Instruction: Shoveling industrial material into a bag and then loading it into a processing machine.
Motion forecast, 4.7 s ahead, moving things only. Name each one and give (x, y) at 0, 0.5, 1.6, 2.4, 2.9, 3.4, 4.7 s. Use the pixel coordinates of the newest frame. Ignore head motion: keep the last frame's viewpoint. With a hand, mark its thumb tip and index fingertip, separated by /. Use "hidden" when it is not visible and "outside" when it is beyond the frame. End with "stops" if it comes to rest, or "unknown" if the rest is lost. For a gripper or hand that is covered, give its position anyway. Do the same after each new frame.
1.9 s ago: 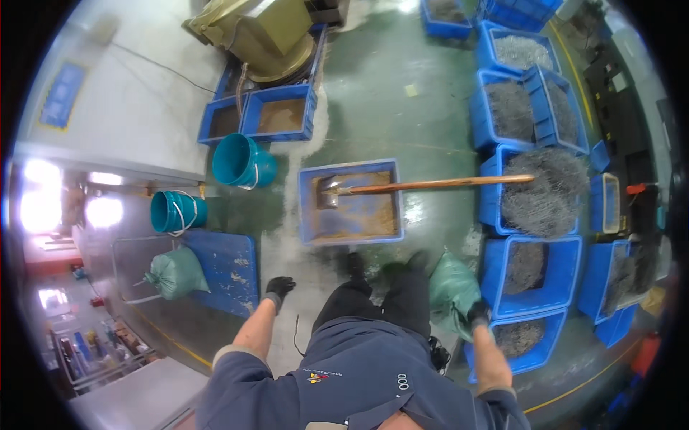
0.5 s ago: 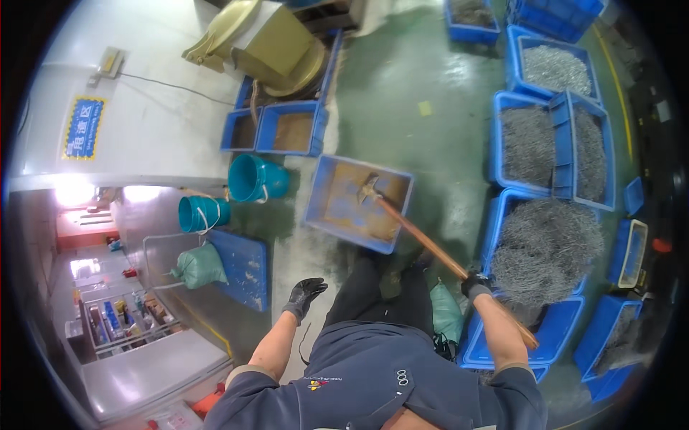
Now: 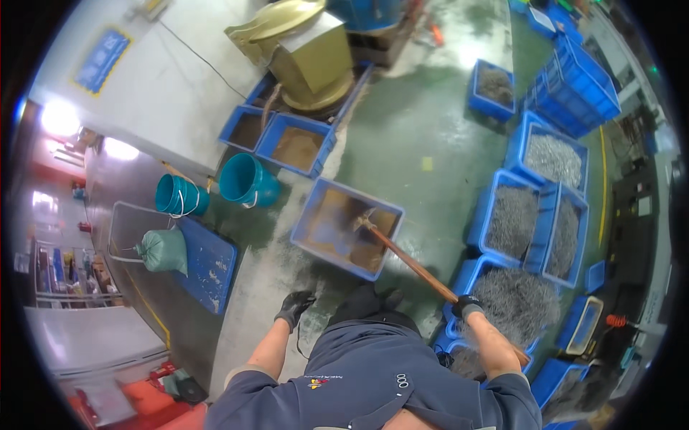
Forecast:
wooden-handled metal shovel: (422, 273) (444, 196) (360, 111) (336, 98) (344, 96) (339, 86) (337, 78)
olive-yellow round machine lid: (280, 19) (280, 19) (280, 19) (283, 30) (281, 32) outside (225, 2)
left hand: (305, 295)/(311, 293) (326, 238)/(325, 232) (362, 117)/(355, 120) (338, 101)/(329, 103) (345, 95)/(336, 100) (334, 91)/(329, 95) (345, 88)/(336, 91)
right hand: (452, 307)/(457, 303) (471, 201)/(470, 198) (399, 51)/(406, 52) (308, 1)/(296, 1) outside outside (337, 31)/(331, 35)

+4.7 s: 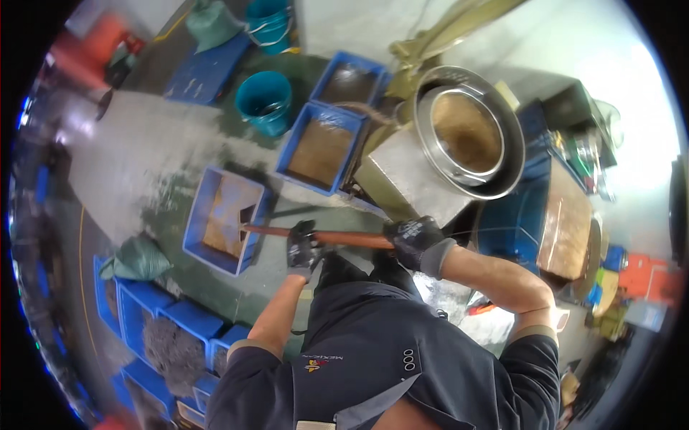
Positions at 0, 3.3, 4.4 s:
wooden-handled metal shovel: (318, 236) (523, 204) (519, 242)
left hand: (323, 240)/(317, 228) (505, 202)/(507, 203) (520, 220)/(523, 232)
right hand: (396, 245)/(393, 233) (579, 282)/(582, 283) (538, 329)/(539, 333)

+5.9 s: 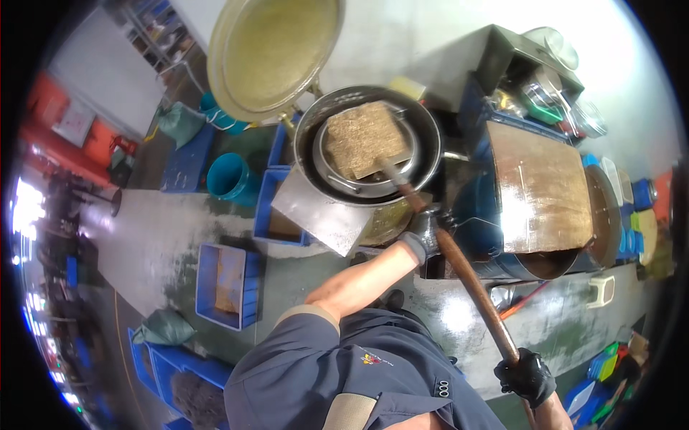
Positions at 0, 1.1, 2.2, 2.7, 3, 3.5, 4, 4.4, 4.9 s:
wooden-handled metal shovel: (447, 245) (270, 310) (310, 297) (480, 207) (489, 138) (465, 147) (440, 194) (433, 215) (432, 230)
left hand: (438, 204)/(447, 210) (260, 295)/(262, 295) (294, 283)/(294, 281) (489, 196)/(497, 197) (479, 118)/(487, 119) (427, 150)/(440, 149) (430, 178)/(440, 180) (430, 187)/(429, 194) (437, 209)/(436, 217)
right hand: (504, 368)/(508, 371) (353, 337)/(353, 335) (419, 323)/(428, 321) (587, 301)/(589, 295) unknown

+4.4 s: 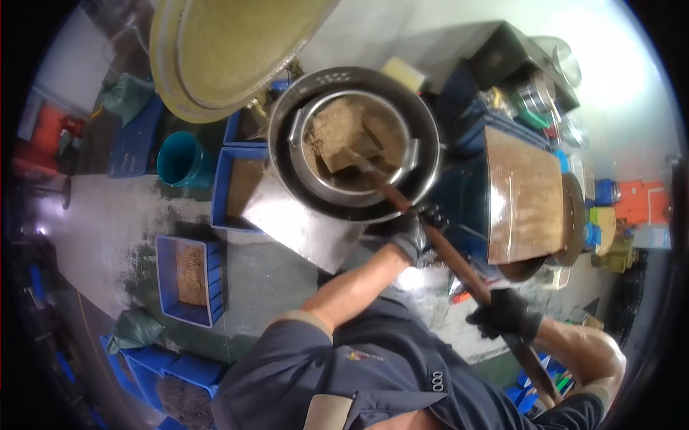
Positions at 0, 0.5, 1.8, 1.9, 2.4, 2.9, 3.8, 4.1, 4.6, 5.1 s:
wooden-handled metal shovel: (436, 239) (432, 251) (423, 265) (434, 267) (417, 290) (266, 316) (265, 320) (281, 318) (432, 246) (485, 144)
left hand: (430, 201)/(430, 209) (433, 222)/(433, 232) (415, 216)/(423, 218) (423, 216)/(432, 218) (403, 246)/(412, 246) (252, 294)/(255, 293) (221, 300)/(225, 295) (252, 298)/(254, 296) (446, 254)/(459, 250) (479, 125)/(487, 124)
right hand: (473, 316)/(481, 318) (463, 341)/(471, 342) (454, 370)/(458, 374) (463, 371)/(467, 374) (488, 373)/(492, 376) (365, 364)/(372, 361) (303, 339)/(307, 330) (364, 343)/(369, 334) (508, 320)/(513, 316) (640, 248)/(644, 255)

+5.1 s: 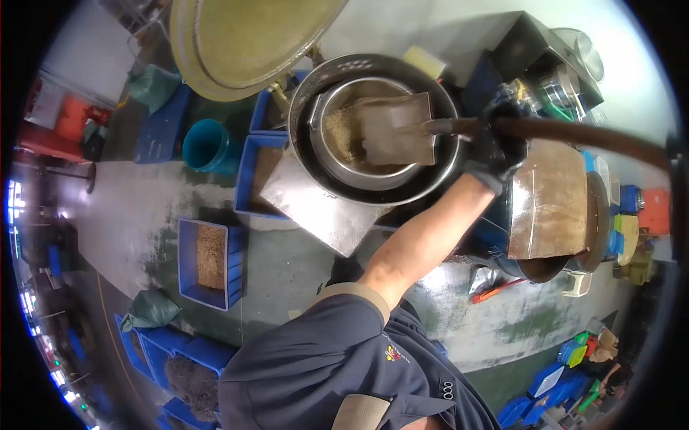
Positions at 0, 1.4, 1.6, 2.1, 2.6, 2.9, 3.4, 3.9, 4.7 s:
wooden-handled metal shovel: (506, 128) (452, 229) (451, 235) (439, 237) (431, 241) (430, 245) (444, 253) (360, 266) (258, 289)
left hand: (503, 112)/(510, 110) (453, 199)/(456, 208) (458, 208)/(454, 221) (446, 210)/(451, 220) (436, 204)/(440, 206) (436, 207)/(439, 211) (447, 210)/(455, 215) (353, 235)/(359, 239) (253, 273)/(255, 273)

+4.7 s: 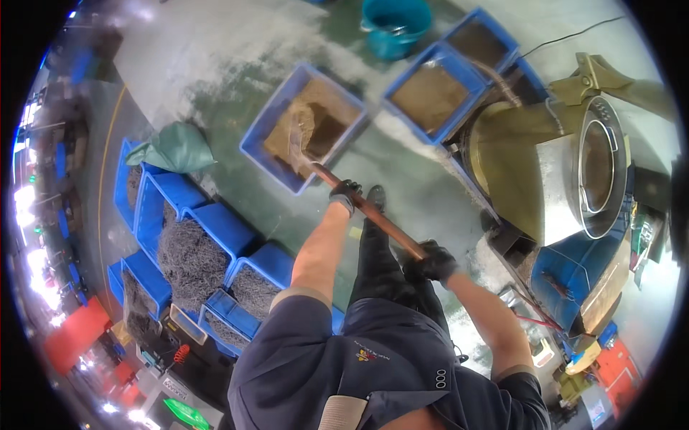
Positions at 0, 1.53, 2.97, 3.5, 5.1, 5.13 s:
wooden-handled metal shovel: (361, 204) (492, 227) (551, 277) (563, 296) (522, 239) (525, 238)
left hand: (350, 176)/(353, 178) (495, 215)/(496, 213) (563, 280)/(555, 283) (577, 288)/(570, 289) (504, 214)/(503, 193) (506, 216)/(512, 188)
right hand: (417, 257)/(423, 254) (500, 327)/(502, 330) (474, 351)/(468, 353) (492, 355)/(484, 352) (543, 302)/(549, 300) (547, 292)/(553, 290)

